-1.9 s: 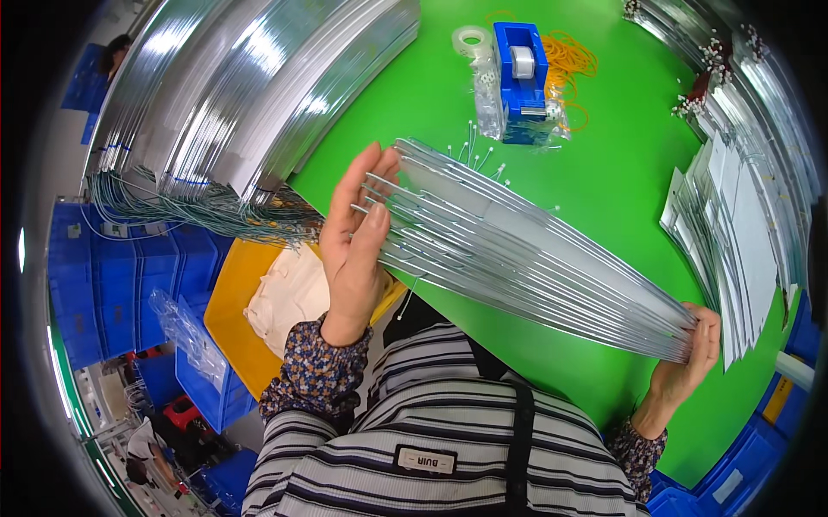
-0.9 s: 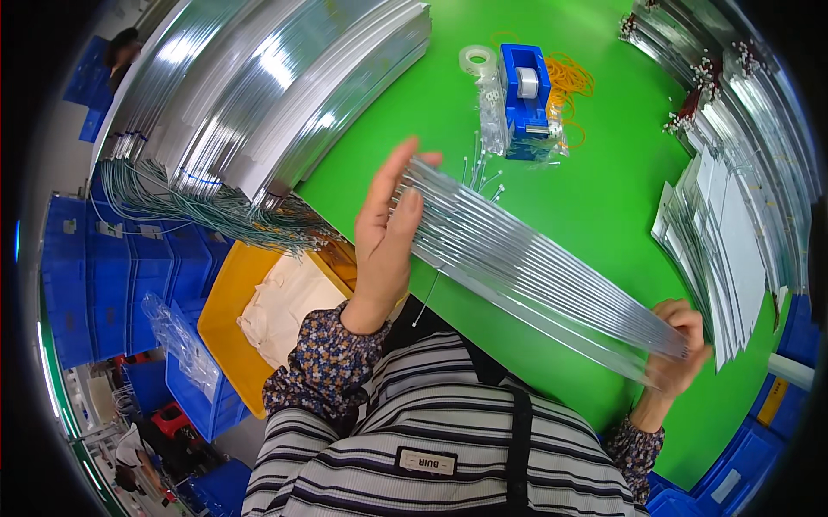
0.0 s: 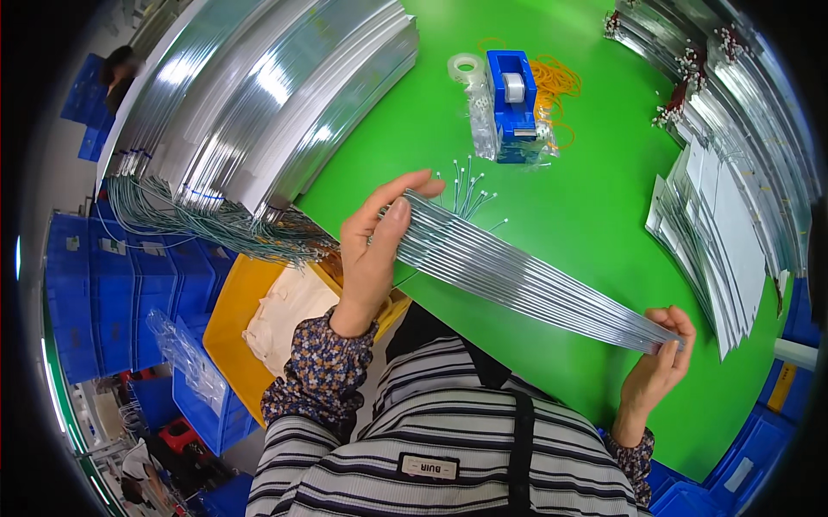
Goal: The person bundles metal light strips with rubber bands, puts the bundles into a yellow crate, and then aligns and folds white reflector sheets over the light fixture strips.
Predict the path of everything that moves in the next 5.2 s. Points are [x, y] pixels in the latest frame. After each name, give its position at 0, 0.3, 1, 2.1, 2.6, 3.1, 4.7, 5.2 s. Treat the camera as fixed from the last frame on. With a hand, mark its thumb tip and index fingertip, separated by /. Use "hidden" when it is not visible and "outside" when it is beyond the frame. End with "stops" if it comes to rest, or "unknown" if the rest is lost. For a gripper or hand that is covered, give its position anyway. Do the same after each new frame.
stack of white metal-edged light strips: [517, 278] [512, 287] [496, 327] [491, 326] [505, 329] [505, 330] [500, 322] [502, 316]
left hand: [401, 203]/[420, 169] [381, 225]/[414, 180] [373, 175]/[383, 185] [390, 206]/[398, 168] [386, 218]/[402, 194] [384, 216]/[400, 196] unknown
right hand: [668, 335]/[670, 301] [677, 335]/[674, 295] [693, 265]/[721, 218] [517, 316]/[503, 260] [561, 343]/[564, 263] [560, 353]/[565, 277] [552, 368]/[560, 313] [556, 364]/[561, 312]

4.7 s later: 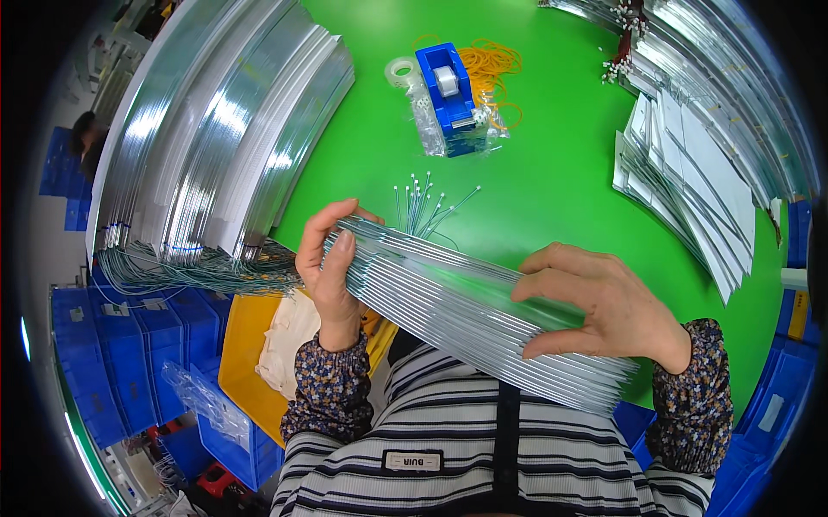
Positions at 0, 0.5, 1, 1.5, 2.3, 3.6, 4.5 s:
stack of white metal-edged light strips: [468, 314] [468, 308] [461, 307] [457, 295] [427, 362] [447, 303] [477, 280]
right hand: [530, 350]/[527, 295] [533, 346]/[528, 294] [535, 345]/[526, 291] [566, 313]/[520, 311] [673, 136]/[662, 115] [496, 348]/[457, 264] [531, 322]/[476, 266]

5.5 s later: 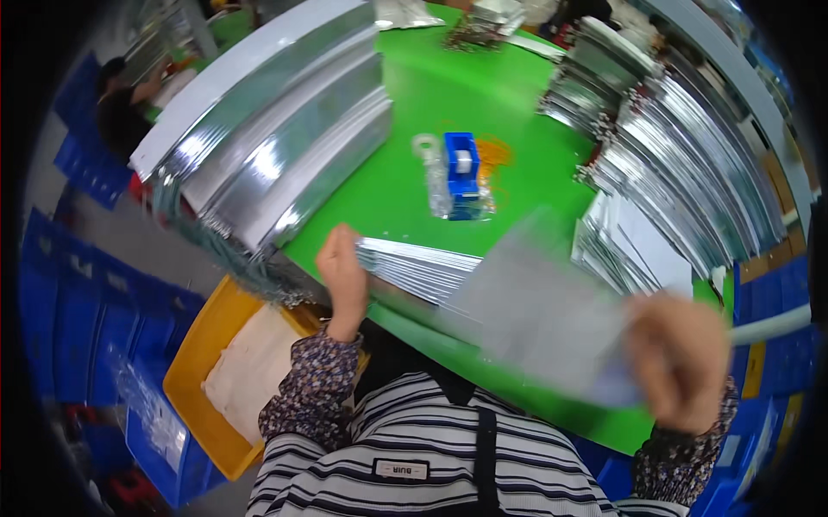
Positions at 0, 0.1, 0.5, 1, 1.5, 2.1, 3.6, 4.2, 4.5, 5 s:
stack of white metal-edged light strips: [446, 278] [472, 289] [465, 289] [466, 286] [460, 292] [484, 277] [446, 259] [447, 268] [443, 267] [457, 270]
yellow rubber band: hidden hidden hidden hidden hidden hidden hidden [493, 208] [548, 218] [518, 273]
left hand: [343, 230]/[355, 244] [343, 230]/[360, 243] [331, 256]/[364, 246] [360, 275]/[354, 252] [341, 278]/[342, 257] [367, 307]/[335, 261] [472, 292]/[475, 245] [476, 297]/[478, 249] [473, 296]/[474, 247] [473, 298]/[496, 237]
right hand: [649, 331]/[648, 304] [529, 388]/[518, 371] [432, 327]/[431, 313] [432, 324]/[422, 299] [537, 329]/[582, 264] [540, 313]/[587, 246] [504, 216]/[509, 206] [490, 221]/[497, 219] [550, 207]/[547, 200] [509, 296]/[519, 195]

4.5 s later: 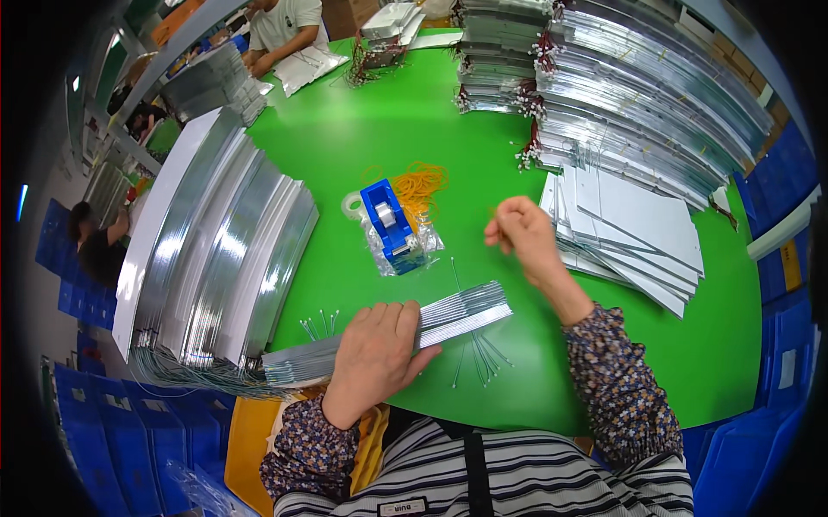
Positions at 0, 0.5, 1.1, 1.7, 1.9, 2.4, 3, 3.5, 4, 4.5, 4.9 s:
stack of white metal-edged light strips: [392, 336] [397, 340] [406, 336] [386, 311] [396, 280] [429, 349] [399, 336] [397, 333] [397, 328] [400, 347] [403, 365]
yellow rubber band: [498, 233] [462, 322] [424, 321] [389, 257] [392, 229] [346, 269] [312, 345] [312, 342] [310, 337] [313, 354] [335, 419]
yellow rubber band: hidden hidden hidden hidden hidden hidden hidden [428, 194] [557, 270] [467, 345] [415, 368]
left hand: [434, 351]/[415, 307] [434, 353]/[429, 292] [399, 355]/[386, 300] [359, 289]/[353, 244] [370, 254]/[362, 217] [427, 364]/[442, 336] [402, 352]/[403, 330] [409, 351]/[405, 327] [425, 357]/[422, 296] [433, 363]/[453, 312] [396, 396]/[383, 344]
right hand: [496, 219]/[490, 214] [470, 341]/[428, 246] [481, 351]/[470, 227] [456, 296]/[455, 251] [456, 301]/[471, 240] [460, 300]/[433, 301] [412, 194]/[404, 189] [426, 195]/[426, 195] [555, 278]/[542, 216] [470, 371]/[427, 276] [480, 367]/[462, 264]

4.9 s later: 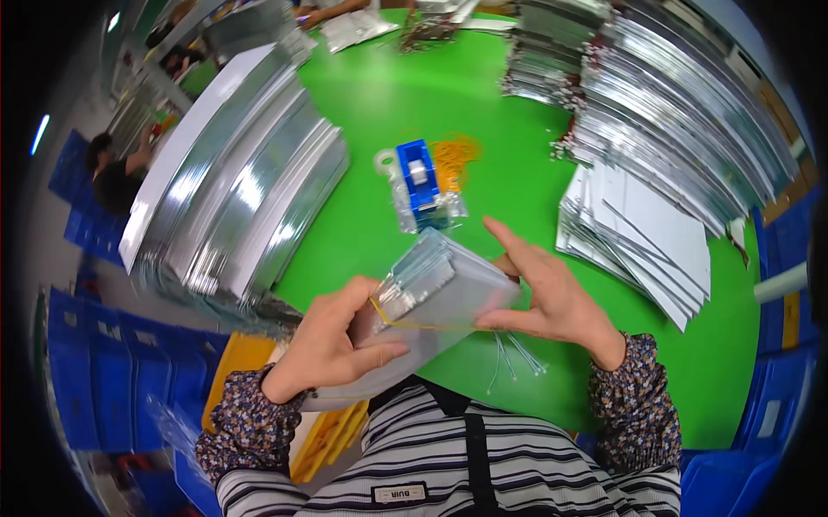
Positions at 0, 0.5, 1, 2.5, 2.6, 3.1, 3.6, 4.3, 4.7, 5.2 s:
stack of white metal-edged light strips: [408, 323] [370, 346] [325, 352] [311, 363] [309, 363] [314, 364] hidden hidden hidden hidden
stack of white metal-edged light strips: [643, 239] [643, 239] [643, 239] [643, 239] [643, 239] [643, 239] [643, 239] [635, 242] [640, 240] [599, 280]
yellow rubber band: [329, 369] [343, 433] [342, 424] hidden hidden hidden hidden hidden hidden hidden
yellow rubber band: [420, 324] [355, 330] [312, 354] hidden hidden hidden hidden hidden hidden hidden
left hand: [397, 352]/[393, 296] [340, 372]/[325, 328] [305, 395]/[298, 355] [322, 362]/[308, 371] [321, 360]/[309, 370] [284, 364]/[280, 364] outside [626, 279]/[624, 294] [648, 272]/[648, 283] [594, 378]/[600, 322]
right hand: [485, 335]/[483, 228] [407, 340]/[389, 273] [338, 372]/[304, 327] [404, 318]/[392, 284] unknown

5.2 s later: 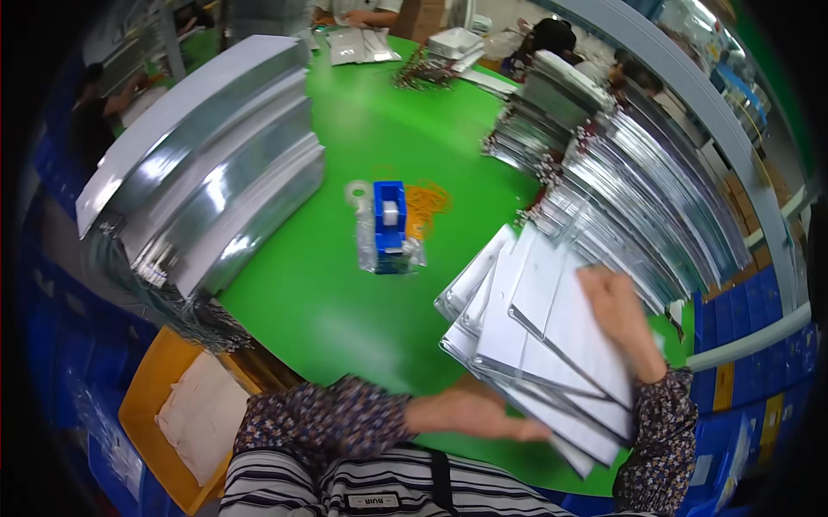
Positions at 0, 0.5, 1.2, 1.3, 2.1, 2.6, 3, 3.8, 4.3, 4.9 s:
stack of white metal-edged light strips: [550, 346] [393, 408] [413, 378] [416, 369] [397, 320] [421, 325] [447, 342] [404, 350] [387, 373] [382, 395]
left hand: [539, 431]/[546, 384] [313, 378]/[310, 308] [346, 378]/[341, 325] [349, 371]/[342, 318] [360, 352]/[320, 264] [379, 313]/[334, 253] [377, 321]/[345, 269] [290, 294]/[321, 256] [300, 280]/[312, 267] [286, 289]/[304, 274]
right hand: [569, 278]/[583, 302] [385, 363]/[387, 369] [484, 453]/[444, 365] [482, 444]/[461, 350] [448, 375]/[451, 316] [476, 388]/[487, 315] [543, 396]/[573, 331] [494, 404]/[537, 365] [494, 436]/[496, 400] [440, 410]/[442, 369]

